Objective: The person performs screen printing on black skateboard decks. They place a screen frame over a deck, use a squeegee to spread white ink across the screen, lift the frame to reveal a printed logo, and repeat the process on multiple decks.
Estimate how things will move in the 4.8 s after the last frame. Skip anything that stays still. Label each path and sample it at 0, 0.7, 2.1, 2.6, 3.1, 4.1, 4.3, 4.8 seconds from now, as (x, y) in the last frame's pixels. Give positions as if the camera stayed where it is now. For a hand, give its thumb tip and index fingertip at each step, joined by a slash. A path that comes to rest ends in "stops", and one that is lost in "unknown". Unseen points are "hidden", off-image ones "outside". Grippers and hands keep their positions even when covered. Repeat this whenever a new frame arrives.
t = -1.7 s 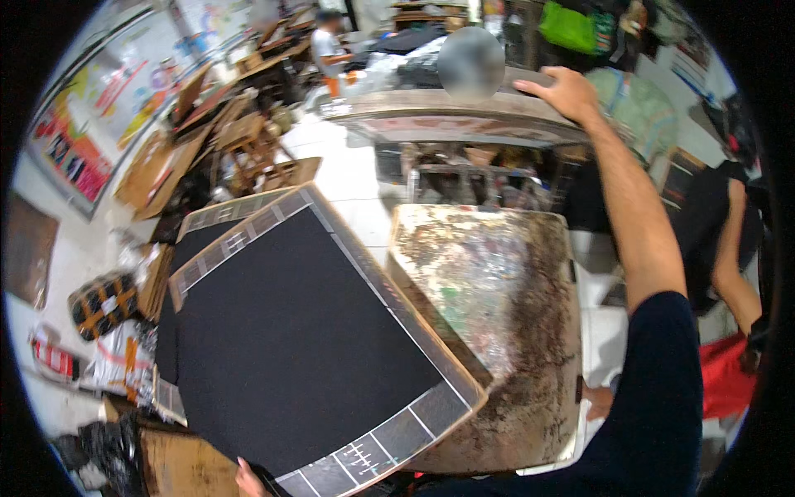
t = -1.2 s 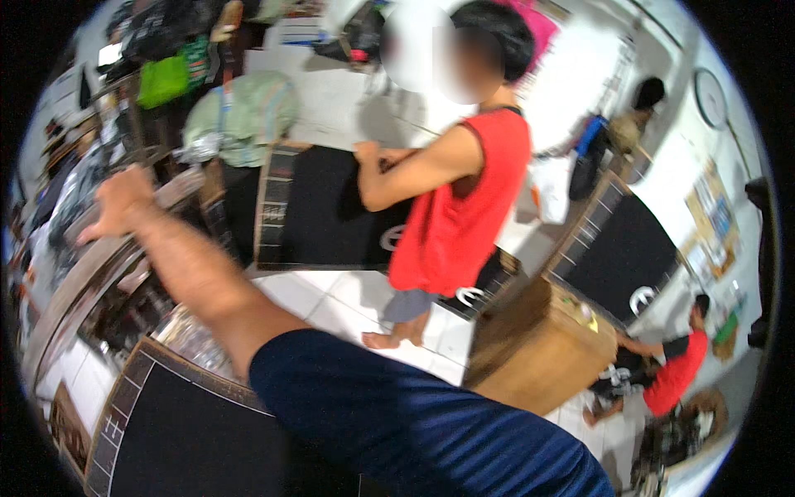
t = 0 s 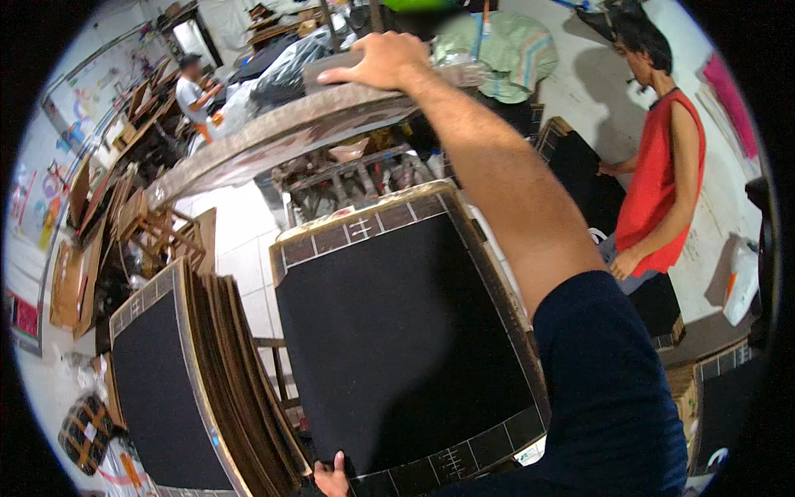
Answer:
wooden screen printing frame: (298, 137) (295, 129) (303, 111) hidden hidden (354, 243) stops
wooden squeegee: (342, 71) (332, 58) hidden hidden hidden (408, 265) (387, 223) (400, 254)
board with black fabric: (404, 348) (405, 349) (401, 324) (399, 321) (396, 318) (399, 343) stops
left hand: (339, 454)/(327, 469) (340, 453)/(323, 460) (392, 240)/(363, 216) unknown
right hand: (324, 85)/(362, 58) (321, 65)/(369, 39) (295, 31)/(319, 6) unknown

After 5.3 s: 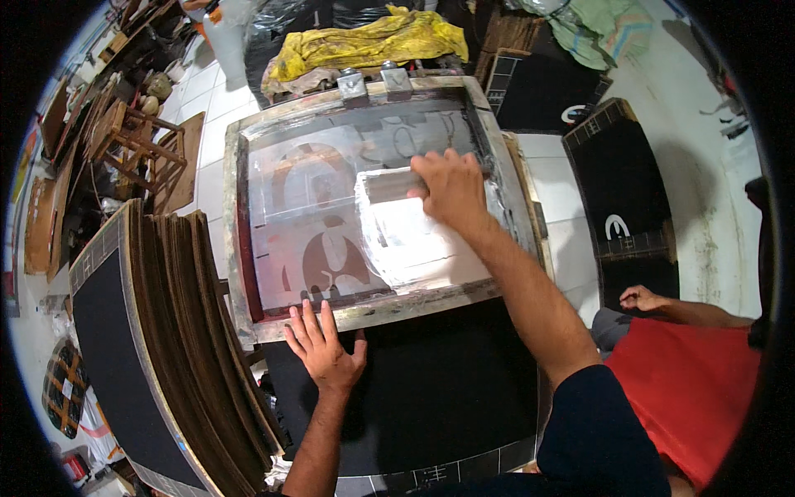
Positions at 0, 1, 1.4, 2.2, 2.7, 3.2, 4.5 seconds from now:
wooden screen printing frame: (370, 205) (376, 210) (368, 207) (377, 213) (332, 51) (306, 37) (309, 54)
wooden squeegee: (420, 181) (447, 268) (413, 148) (482, 221) outside outside outside
board with black fabric: (121, 354) (121, 354) (121, 354) (121, 354) (133, 374) (133, 403) (400, 351)
left hand: (356, 335)/(322, 302) (352, 330)/(326, 307) (348, 333)/(328, 311) (311, 317)/(245, 261) (206, 448)/(196, 438) outside/(209, 486) (316, 473)/(305, 476)
right hand: (417, 191)/(421, 176) (461, 265)/(451, 250) (415, 163)/(409, 136) (430, 254)/(496, 202) outside outside outside

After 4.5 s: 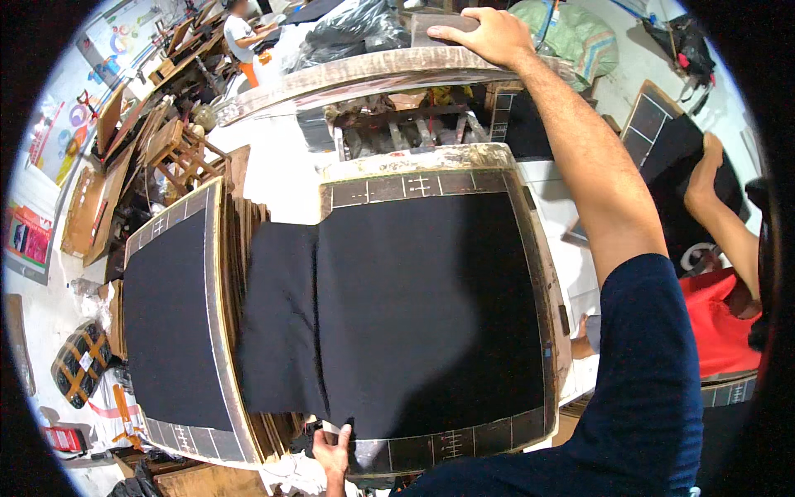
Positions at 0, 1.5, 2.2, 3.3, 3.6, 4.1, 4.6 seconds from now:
wooden screen printing frame: (385, 77) (398, 111) (405, 179) stops
wooden squeegee: (450, 30) (461, 83) (456, 191) (456, 203) (448, 160) (454, 193) (445, 182)
board with black fabric: (429, 317) (439, 289) stops
left hand: (344, 431)/(332, 438) (332, 261)/(321, 248) (399, 272)/(366, 247) (389, 280)/(364, 249) stops
right hand: (434, 34)/(467, 22) (441, 92)/(470, 68) (447, 200)/(451, 183) (456, 205)/(454, 200) (444, 165)/(443, 157) (460, 196)/(452, 184) (442, 188)/(444, 174)

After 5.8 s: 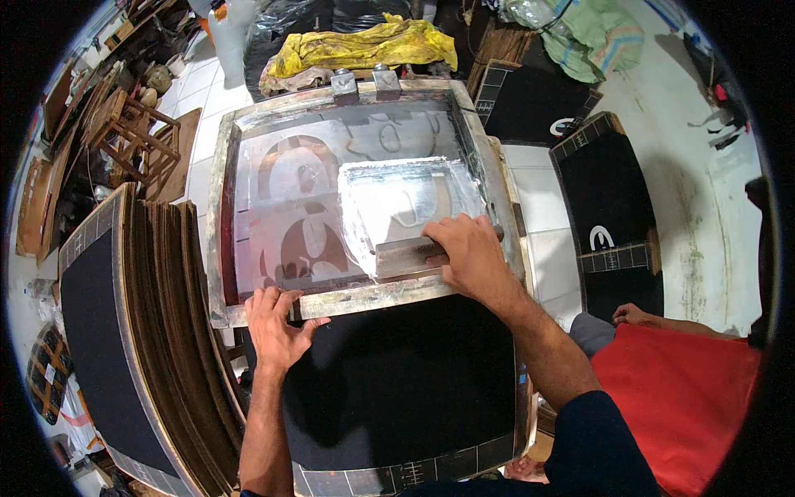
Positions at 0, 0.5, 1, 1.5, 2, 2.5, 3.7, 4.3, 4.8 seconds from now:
wooden screen printing frame: (356, 199) (351, 200) (355, 199) (317, 64) (318, 41) (318, 39) (300, 30) (297, 19) (315, 120)
wooden squeegee: (432, 251) (397, 148) (433, 265) outside outside outside outside outside (458, 58)
board with black fabric: (106, 335) (106, 335) (106, 335) (106, 335) (125, 364) (122, 387) (385, 336) (387, 328) (388, 344)
left hand: (323, 321)/(297, 296) (321, 323)/(298, 296) (317, 322)/(281, 288) (143, 379)/(124, 360) (216, 475)/(199, 460) (250, 492)/(239, 469) (310, 460)/(286, 463) (314, 454)/(283, 452) (253, 372)/(231, 339)
right hand: (440, 253)/(427, 233) (396, 163)/(395, 141) (419, 278)/(442, 250) outside outside outside outside outside (408, 69)/(480, 28)

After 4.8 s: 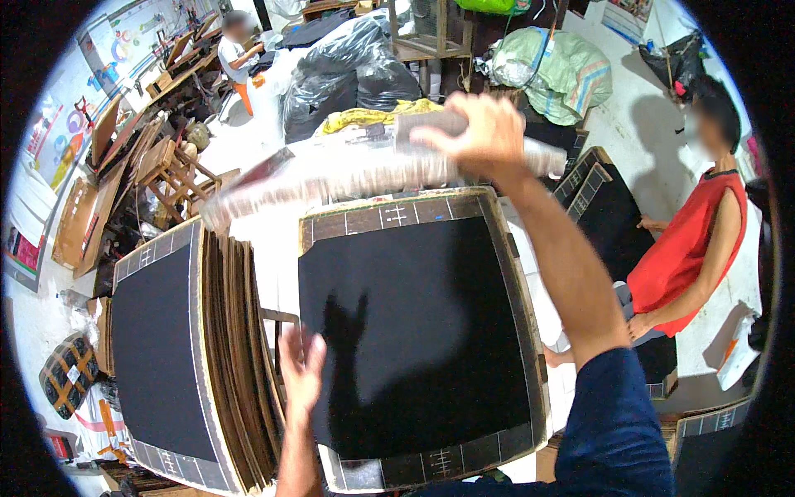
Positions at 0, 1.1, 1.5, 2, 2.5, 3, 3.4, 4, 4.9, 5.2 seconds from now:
wooden screen printing frame: (373, 168) (390, 235) (389, 234) (391, 234) (395, 234) (389, 235) (386, 235) (391, 234) (364, 117) (364, 125)
wooden squeegee: (441, 132) (427, 222) (425, 222) (437, 251) (444, 274) (443, 266) (414, 198) (441, 276) (435, 63) (443, 63)
board with black fabric: (161, 354) (161, 354) (161, 354) (161, 354) (161, 354) (161, 354) (161, 354) (161, 354) (170, 364) (178, 372)
left hand: (312, 346)/(293, 328) (374, 328)/(342, 302) (373, 328)/(342, 301) (371, 328)/(341, 300) (369, 322)/(347, 303) (365, 325)/(347, 305) (370, 325)/(348, 306) (368, 318)/(341, 296) (244, 481)/(228, 471) (252, 484)/(237, 472)
right hand: (417, 140)/(451, 113) (418, 230)/(422, 217) (416, 230)/(421, 215) (434, 256)/(434, 246) (449, 276)/(443, 269) (448, 268)/(439, 254) (417, 204)/(414, 188) (437, 286)/(444, 267) (415, 75)/(450, 48) (427, 68)/(453, 40)

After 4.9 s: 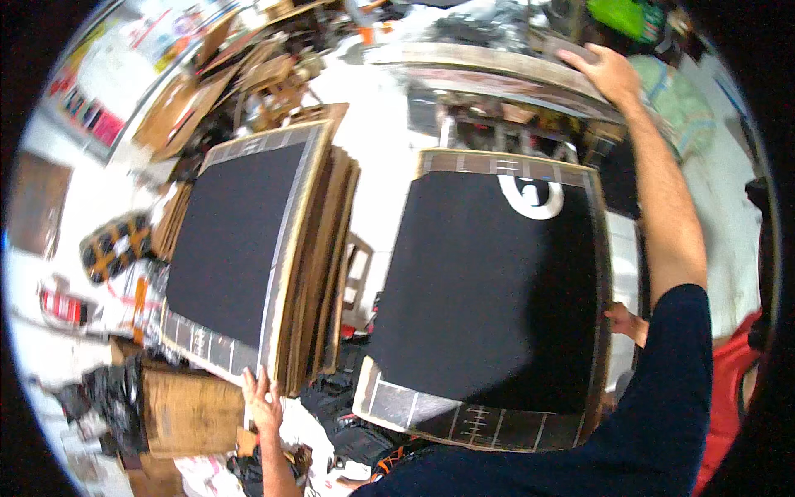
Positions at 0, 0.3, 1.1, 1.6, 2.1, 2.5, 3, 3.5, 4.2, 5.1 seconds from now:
wooden screen printing frame: (509, 77) (501, 86) (508, 72) (516, 69) (513, 77) (516, 82) (513, 71) (513, 66) (511, 157) (494, 186)
wooden squeegee: (574, 55) (578, 57) (571, 54) (568, 50) (569, 53) (566, 56) (563, 44) (563, 33) (553, 190) (524, 166)
board with black fabric: (238, 248) (238, 263) (240, 247) (278, 265) (365, 288) (443, 295) (489, 301) (487, 295) (497, 283) (497, 283)
left hand: (272, 378)/(259, 363) (277, 384)/(268, 367) (278, 387)/(265, 363) (357, 397)/(345, 363) (292, 410)/(303, 427) (331, 374)/(322, 390) (390, 373)/(361, 375) (389, 365)/(356, 358) (398, 175)/(417, 180) (456, 264)/(438, 232)
right hand: (560, 58)/(586, 47) (565, 56)/(587, 42) (558, 50)/(585, 45) (555, 49)/(582, 45) (556, 52)/(582, 48) (551, 58)/(578, 49) (549, 46)/(575, 36) (548, 31)/(576, 35) (531, 191)/(553, 177) (514, 172)/(520, 160)

